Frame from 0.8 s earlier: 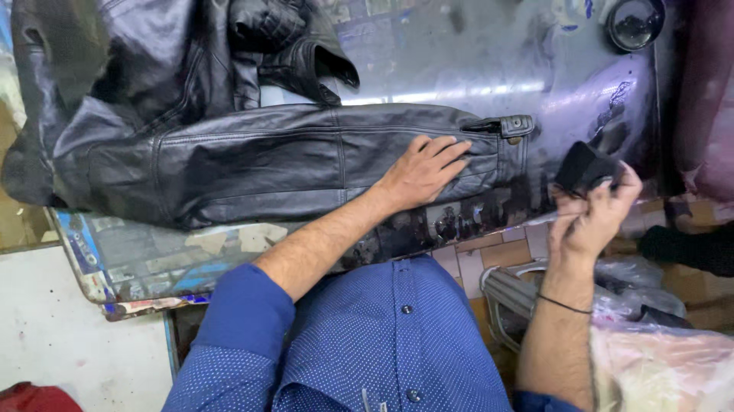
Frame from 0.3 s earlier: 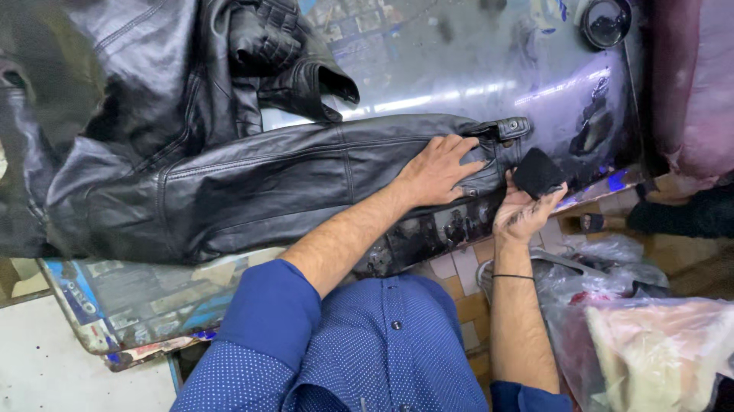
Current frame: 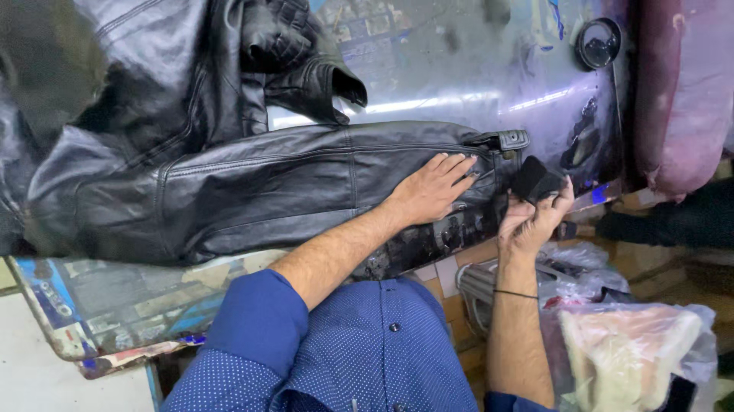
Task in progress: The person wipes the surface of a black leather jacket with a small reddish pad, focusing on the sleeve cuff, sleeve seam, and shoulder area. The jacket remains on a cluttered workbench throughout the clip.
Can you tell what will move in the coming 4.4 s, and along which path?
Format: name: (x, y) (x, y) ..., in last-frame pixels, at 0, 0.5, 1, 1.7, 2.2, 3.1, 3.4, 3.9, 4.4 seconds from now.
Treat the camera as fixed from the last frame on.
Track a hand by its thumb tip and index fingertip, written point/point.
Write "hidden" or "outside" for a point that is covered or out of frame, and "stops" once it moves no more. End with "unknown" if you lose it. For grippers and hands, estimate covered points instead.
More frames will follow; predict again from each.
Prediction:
small reddish and black sponge pad: (536, 181) (495, 172) (508, 159) (550, 181) (551, 173) (500, 166) (495, 167) (553, 162) (520, 164)
left hand: (451, 206)/(472, 175) (450, 201)/(464, 175) (445, 209)/(456, 191) (468, 185)/(481, 166) (468, 188)/(482, 180) (474, 189)/(472, 189) (474, 188)/(470, 188) (470, 192)/(466, 194) (459, 170)/(468, 147)
right hand: (546, 190)/(563, 174) (495, 166)/(514, 157) (495, 158)/(507, 150) (538, 176)/(560, 163) (531, 169)/(555, 155) (498, 171)/(494, 159) (493, 174)/(492, 160) (545, 155)/(550, 140) (534, 152)/(526, 144)

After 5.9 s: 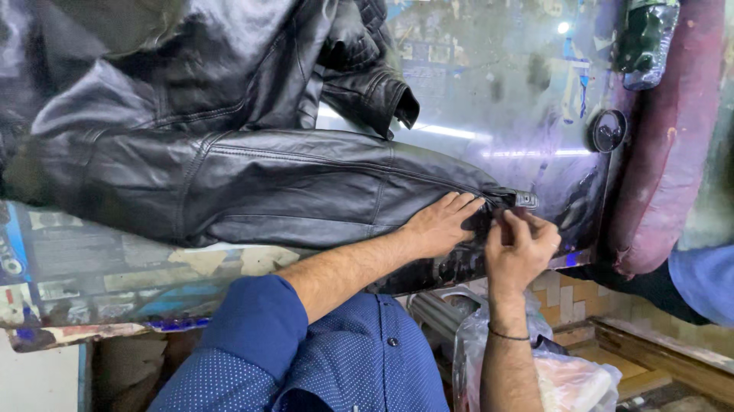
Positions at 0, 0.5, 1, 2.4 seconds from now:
small reddish and black sponge pad: (512, 223) (513, 221) (509, 214) (466, 211)
left hand: (453, 241)/(467, 236) (454, 242)/(464, 237) (453, 239)/(466, 237) (429, 230)/(455, 190)
right hand: (496, 221)/(502, 212) (496, 222)/(502, 214) (502, 231)/(502, 222) (456, 219)/(461, 209)

